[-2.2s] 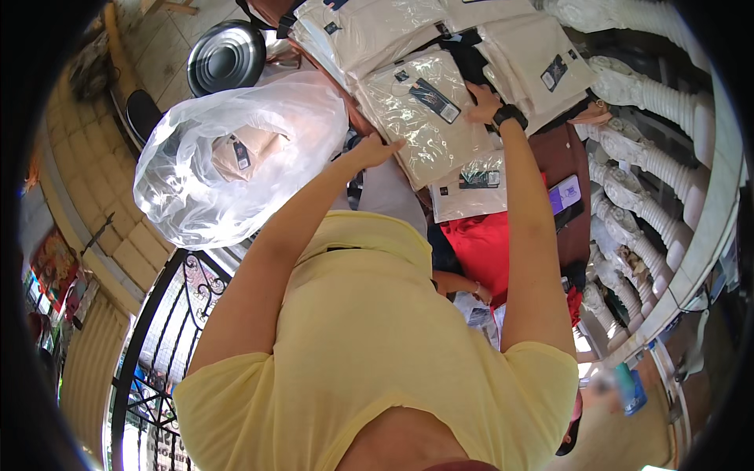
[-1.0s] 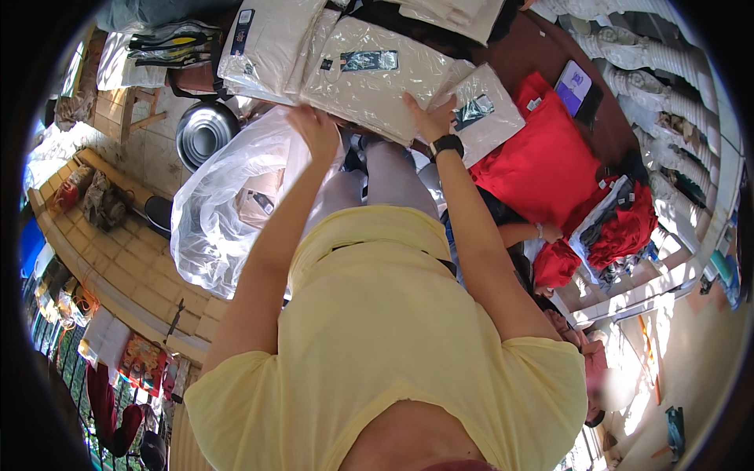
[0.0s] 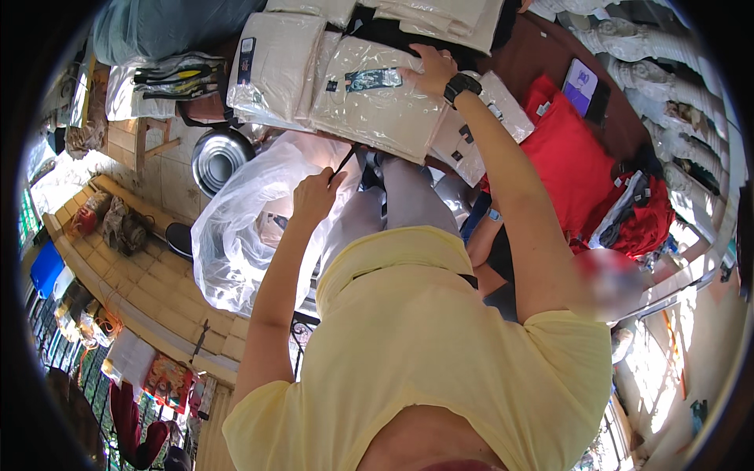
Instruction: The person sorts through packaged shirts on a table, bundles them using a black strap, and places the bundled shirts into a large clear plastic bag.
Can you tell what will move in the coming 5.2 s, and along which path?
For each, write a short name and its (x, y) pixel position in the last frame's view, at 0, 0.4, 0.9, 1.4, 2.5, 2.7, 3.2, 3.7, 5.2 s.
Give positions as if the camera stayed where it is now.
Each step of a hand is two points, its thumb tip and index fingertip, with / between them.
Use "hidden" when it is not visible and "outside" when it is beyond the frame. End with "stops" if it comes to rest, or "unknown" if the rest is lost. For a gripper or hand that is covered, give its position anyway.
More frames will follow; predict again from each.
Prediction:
black strap: (343, 162) (351, 122) (354, 74) (307, 87) (341, 78) (331, 85) (313, 160) hidden hidden
left hand: (343, 174)/(329, 180) (365, 112)/(364, 111) (359, 114)/(355, 94) (311, 104)/(301, 84) (355, 97)/(335, 76) (337, 100)/(322, 84) (343, 175)/(328, 159) (392, 266)/(388, 258) (401, 258)/(390, 247)
right hand: (409, 65)/(415, 48) (426, 61)/(428, 60) (424, 37)/(430, 30) (446, 95)/(484, 90) (433, 51)/(440, 49) (418, 25)/(420, 29) (442, 74)/(462, 57) (450, 91)/(463, 78) (461, 94)/(463, 97)

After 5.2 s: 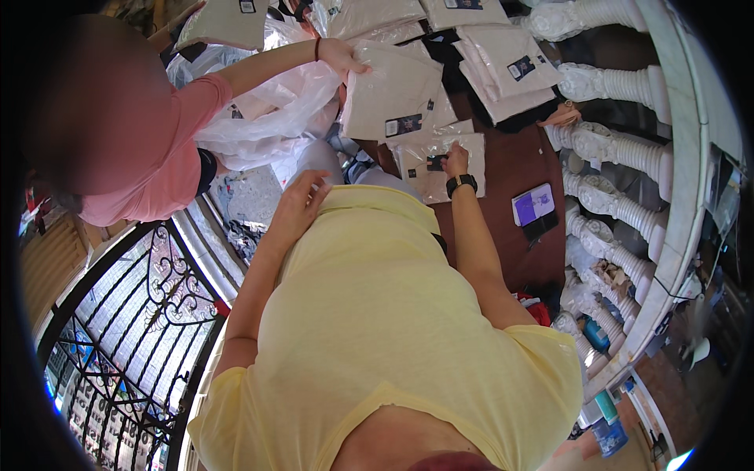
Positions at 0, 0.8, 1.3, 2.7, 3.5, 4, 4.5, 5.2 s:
stack of packaged beige shirts: (395, 93) (408, 87) (409, 90) (413, 94) (406, 93) (406, 101) stops
black strap: hidden hidden hidden hidden (350, 93) (348, 110) (416, 84) (412, 69)
left hand: (327, 189)/(326, 175) (377, 97)/(365, 92) (374, 99)/(372, 95) (390, 74)/(372, 53) (358, 97)/(355, 90) (343, 101)/(346, 106) (412, 92)/(413, 89) (425, 91)/(424, 89)
right hand: (454, 141)/(452, 145) (433, 117)/(426, 119) (433, 126)/(431, 140) (438, 118)/(440, 124) (429, 112)/(454, 137) (429, 121)/(453, 149) (460, 100)/(470, 108) (475, 59)/(471, 63)

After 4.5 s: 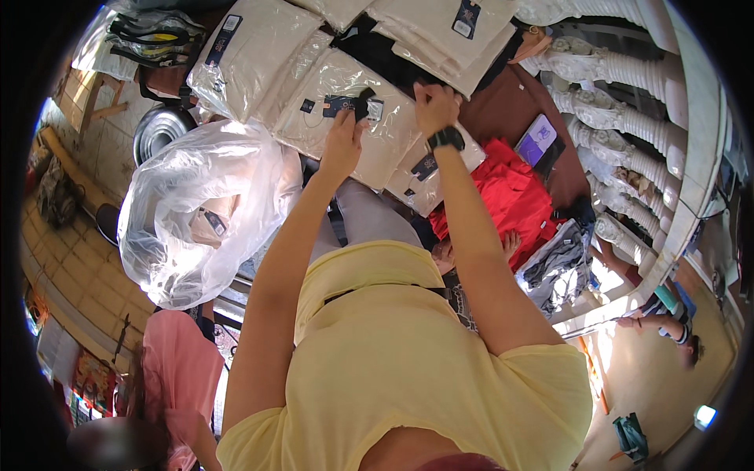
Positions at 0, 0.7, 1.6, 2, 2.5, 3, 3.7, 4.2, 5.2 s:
left hand: (360, 122)/(359, 116) (374, 117)/(371, 115) (365, 110)/(373, 102) (356, 104)/(360, 86) (342, 102)/(344, 87) (306, 99)/(306, 101) (300, 81)/(290, 80) (301, 89)/(295, 84) (289, 86)/(294, 84)
right hand: (413, 91)/(427, 91) (409, 49)/(405, 52) (394, 97)/(391, 80) (363, 87)/(372, 90) (382, 92)/(379, 92) (377, 128)/(383, 127) (400, 140)/(404, 146) (402, 140)/(403, 150) (413, 141)/(405, 142)

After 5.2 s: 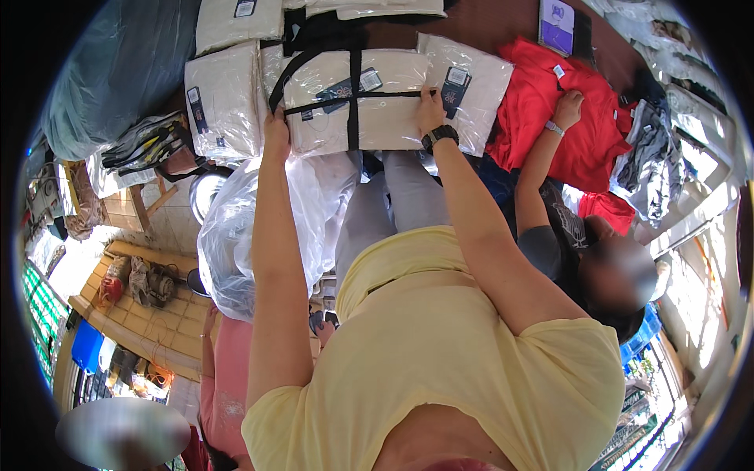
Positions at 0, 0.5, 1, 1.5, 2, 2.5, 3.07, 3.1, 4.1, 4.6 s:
stack of packaged beige shirts: (355, 100) (368, 102) (398, 94) (377, 82) (359, 85) (361, 91) (355, 94) (355, 94) (361, 96) (369, 100)
black strap: (355, 97) (408, 99) (436, 94) (422, 88) (377, 98) (370, 101) (374, 106) (374, 106) (364, 98) (355, 97)
left hand: (280, 106)/(286, 101) (308, 98)/(320, 95) (271, 143)/(278, 123) (310, 110)/(319, 99) (303, 92)/(296, 104) (312, 88)/(300, 94) (340, 109)/(323, 95) (345, 113)/(334, 98) (343, 116)/(332, 124) (332, 118)/(296, 123)
right hand: (425, 85)/(422, 89) (448, 101)/(437, 99) (469, 114)/(453, 112) (460, 96)/(454, 105) (420, 59)/(441, 40) (361, 59)/(362, 27) (396, 99)/(398, 95) (397, 97)/(399, 95) (355, 54)/(367, 41) (415, 103)/(433, 92)

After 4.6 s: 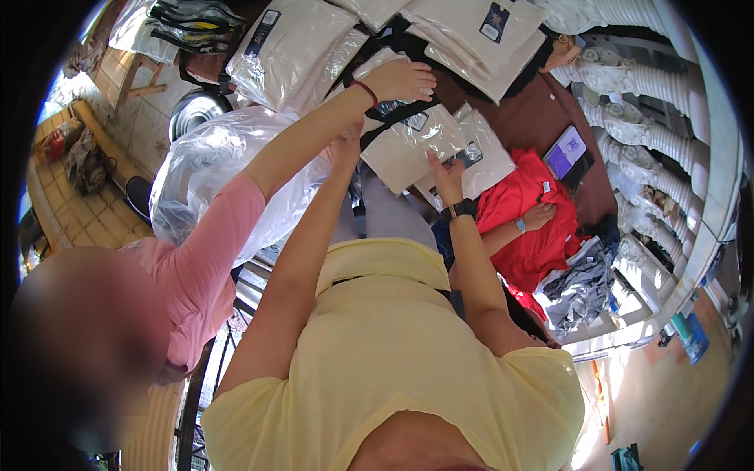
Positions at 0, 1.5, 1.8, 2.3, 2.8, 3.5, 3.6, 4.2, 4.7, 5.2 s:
black strap: (389, 118) (395, 109) (407, 120) (361, 138) (354, 166) (350, 163) (353, 160) (355, 172) (380, 128) (400, 114)
left hand: (359, 122)/(329, 105) (383, 104)/(387, 96) (429, 76)/(433, 71) (412, 57)/(422, 32) (349, 155)/(369, 164) (359, 161)/(360, 170) (364, 157)/(361, 167) (357, 187)/(346, 183) (392, 109)/(393, 109) (439, 81)/(451, 78)
right hand: (431, 152)/(445, 151) (417, 109)/(421, 103) (441, 100)/(443, 97) (439, 86)/(444, 83) (448, 80)/(451, 80) (454, 104)/(459, 105) (444, 103)/(452, 102) (463, 87)/(460, 87) (442, 83)/(441, 81) (429, 88)/(430, 82)

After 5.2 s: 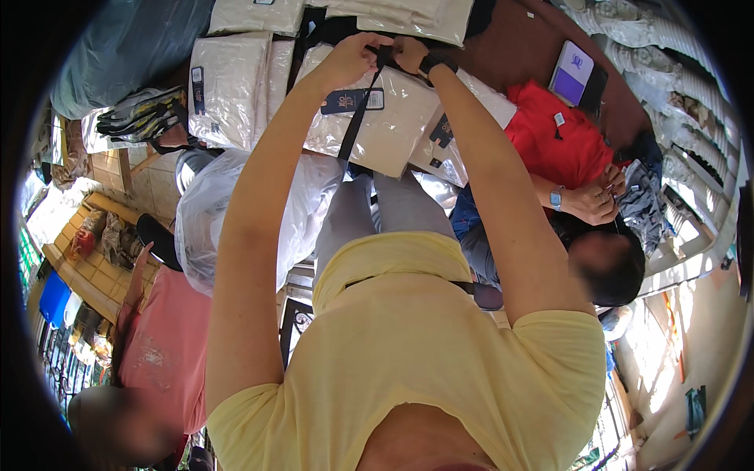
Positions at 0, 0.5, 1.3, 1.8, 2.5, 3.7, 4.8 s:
left hand: (380, 53)/(393, 44) (369, 52)/(370, 44) (378, 43)/(377, 32) (382, 34)/(377, 36) (377, 39)/(361, 38) (387, 48)/(376, 42) (363, 50)/(352, 45)
right hand: (390, 58)/(389, 52) (388, 53)/(379, 53) (382, 48)/(385, 51) (388, 48)/(391, 45) (388, 44)/(389, 44) (382, 63)/(389, 49) (405, 71)/(404, 65)

